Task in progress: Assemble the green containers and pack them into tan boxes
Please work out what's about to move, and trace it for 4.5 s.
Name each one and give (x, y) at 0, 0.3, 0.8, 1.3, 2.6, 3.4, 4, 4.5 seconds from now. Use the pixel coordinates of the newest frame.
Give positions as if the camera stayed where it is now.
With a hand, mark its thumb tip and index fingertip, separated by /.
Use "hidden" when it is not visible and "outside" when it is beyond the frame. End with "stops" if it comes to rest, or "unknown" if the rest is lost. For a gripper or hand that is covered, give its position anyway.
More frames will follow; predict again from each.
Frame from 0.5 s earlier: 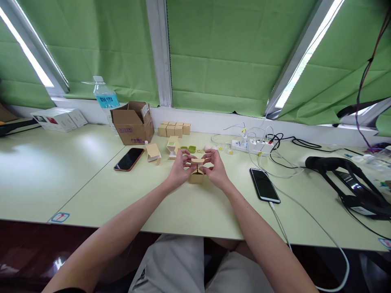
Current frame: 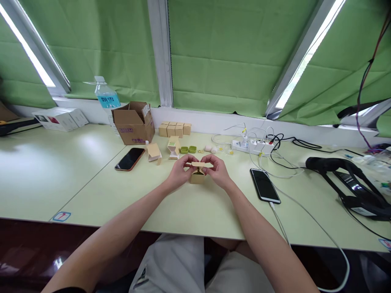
green plastic container shell: (184, 150) (184, 150) (184, 150) (184, 150) (184, 150) (184, 150) (187, 154) (188, 157)
left hand: (198, 167)/(197, 163) (198, 170)/(198, 166) (196, 171)/(194, 171) (194, 173)/(193, 174) (190, 133)/(192, 126) (183, 140)/(184, 137) (184, 159)/(187, 153) (187, 163)/(190, 153)
right hand: (200, 169)/(203, 163) (203, 171)/(203, 166) (199, 174)/(201, 171) (198, 173)/(200, 174) (216, 154)/(213, 154) (208, 164)/(204, 164) (204, 156)/(201, 154) (205, 152)/(202, 153)

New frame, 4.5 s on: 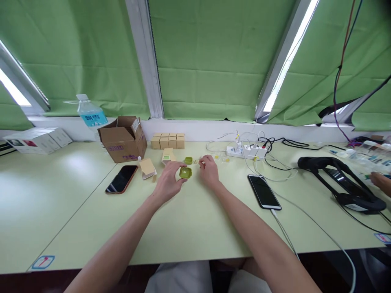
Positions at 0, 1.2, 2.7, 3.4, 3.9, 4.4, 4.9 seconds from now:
green plastic container shell: (185, 173) (194, 177) (197, 175) (199, 174) (203, 174) (199, 177) (199, 175)
small yellow loop piece: (200, 162) (203, 176) (200, 174) (198, 174) (196, 174) (195, 175) (193, 174)
left hand: (185, 178)/(187, 167) (193, 183)/(196, 168) (196, 180)/(196, 169) (198, 179)/(198, 170) (199, 174)/(195, 174) (198, 174)/(196, 178) (192, 170)/(195, 170)
right hand: (202, 163)/(198, 163) (206, 175)/(203, 174) (202, 182)/(199, 176) (203, 180)/(200, 175) (201, 181)/(210, 167) (199, 184)/(200, 171) (201, 181)/(204, 171)

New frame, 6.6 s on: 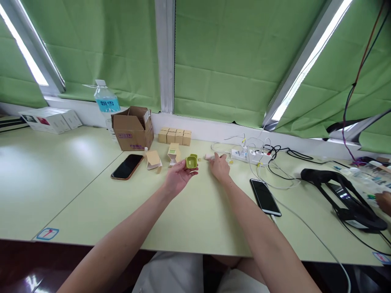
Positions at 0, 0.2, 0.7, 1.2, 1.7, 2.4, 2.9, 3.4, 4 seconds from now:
green plastic container shell: (192, 163) (192, 162) (196, 164) (200, 166) stops
white rounded insert: (213, 158) (213, 158) (218, 163) (211, 169) stops
left hand: (186, 160)/(191, 161) (187, 159)/(192, 161) (194, 162)/(196, 161) (201, 165)/(201, 158) (206, 168)/(205, 161) (206, 168)/(201, 160) (206, 169)/(203, 161) (207, 170)/(204, 162) (209, 175)/(204, 158)
right hand: (212, 160)/(214, 156) (214, 161)/(214, 157) (216, 162)/(221, 158) (203, 170)/(205, 165) (205, 169)/(205, 166) (209, 166)/(207, 165) (208, 167)/(207, 166) stops

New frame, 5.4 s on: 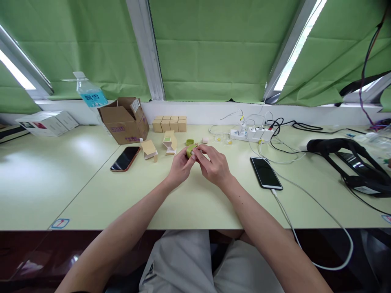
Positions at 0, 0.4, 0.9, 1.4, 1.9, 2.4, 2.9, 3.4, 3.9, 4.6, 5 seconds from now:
green plastic container shell: (190, 151) (191, 151) (188, 150) (180, 144) (178, 146) (178, 142) (192, 152) (196, 154) (200, 154) (210, 155) (210, 155)
white rounded insert: (195, 153) (195, 153) (190, 153) (183, 145) (182, 148) (186, 144) (199, 154) hidden hidden hidden hidden
clear plastic cap: (228, 142) (228, 142) (228, 142) (228, 142) (226, 142) (207, 146) (202, 154) (200, 157) (204, 158) (211, 158) (211, 158)
tan cardboard box with green label: (170, 142) (170, 142) (170, 142) (170, 142) (170, 142) (170, 142) (170, 142) (170, 142) (170, 142) (169, 138) (188, 135)
left hand: (197, 154)/(198, 149) (198, 158)/(199, 146) (193, 158)/(196, 146) (181, 144)/(183, 144) (186, 148)/(185, 145) (185, 149)/(184, 136) (196, 159)/(197, 144) (192, 153)/(195, 147) (188, 153)/(189, 146) (173, 143)/(164, 133) (188, 146)/(183, 134)
right hand: (198, 157)/(190, 149) (198, 158)/(187, 150) (199, 157)/(200, 140) (227, 150)/(227, 144) (230, 146)/(228, 144) (203, 152)/(212, 139) (202, 155)/(204, 144) (201, 155)/(202, 145) (202, 157)/(203, 147) (211, 157)/(215, 144) (198, 160)/(192, 143)

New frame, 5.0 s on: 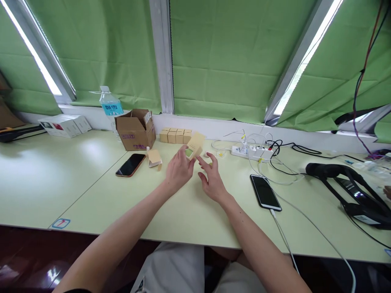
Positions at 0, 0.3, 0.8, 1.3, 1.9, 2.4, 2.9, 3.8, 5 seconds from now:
green plastic container shell: (213, 169) (213, 169) (213, 169) (213, 169) (213, 169) (213, 169) (213, 169) (214, 167) (199, 167)
clear plastic cap: (213, 171) (213, 171) (213, 171) (213, 171) (213, 171) (213, 171) (213, 171) (213, 172) (193, 170)
tan cardboard box with green label: (194, 148) (200, 159) (203, 158) (203, 159) (202, 159) (203, 158) (189, 162) (201, 180) (200, 184)
left hand: (193, 159)/(189, 147) (196, 166)/(199, 156) (198, 170)/(202, 158) (202, 171)/(200, 155) (202, 167)/(196, 158) (203, 166)/(194, 160) (193, 172)/(192, 158) (201, 182)/(200, 162) (202, 175)/(201, 166)
right hand: (201, 173)/(197, 156) (202, 172)/(201, 158) (204, 167)/(207, 159) (205, 168)/(208, 157) (200, 175)/(205, 161) (201, 171)/(204, 163) (220, 160)/(219, 157) (216, 164)/(215, 165) (203, 161)/(205, 166)

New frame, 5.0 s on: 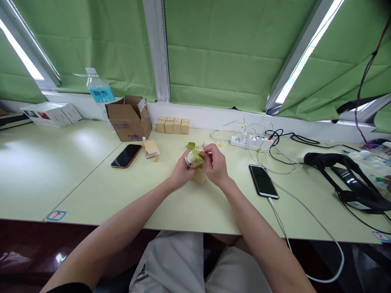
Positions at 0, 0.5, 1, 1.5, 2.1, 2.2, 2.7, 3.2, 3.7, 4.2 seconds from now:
green plastic container shell: (197, 157) (205, 160) (202, 166) (202, 169) hidden hidden hidden hidden hidden hidden
clear plastic cap: (191, 160) (201, 165) hidden hidden hidden hidden hidden hidden hidden hidden
tan cardboard box with green label: (199, 174) (203, 171) (201, 170) (202, 172) (202, 170) (202, 171) (202, 172) (202, 171) (201, 170) (200, 154)
left hand: (200, 165)/(199, 156) (194, 162)/(202, 152) (193, 162)/(202, 152) (195, 162)/(203, 152) (200, 164)/(196, 155) (199, 165)/(199, 159) (200, 166)/(199, 166) (197, 167)/(198, 166) (191, 172)/(201, 158) (197, 158)/(196, 144)
right hand: (201, 151)/(203, 156) (209, 154)/(208, 158) (205, 160)/(204, 162) (204, 163)/(202, 166) (204, 166)/(207, 152) (203, 167)/(204, 159) (204, 167)/(207, 167) (209, 162)/(206, 168) (216, 150)/(214, 161) (219, 149)/(216, 159)

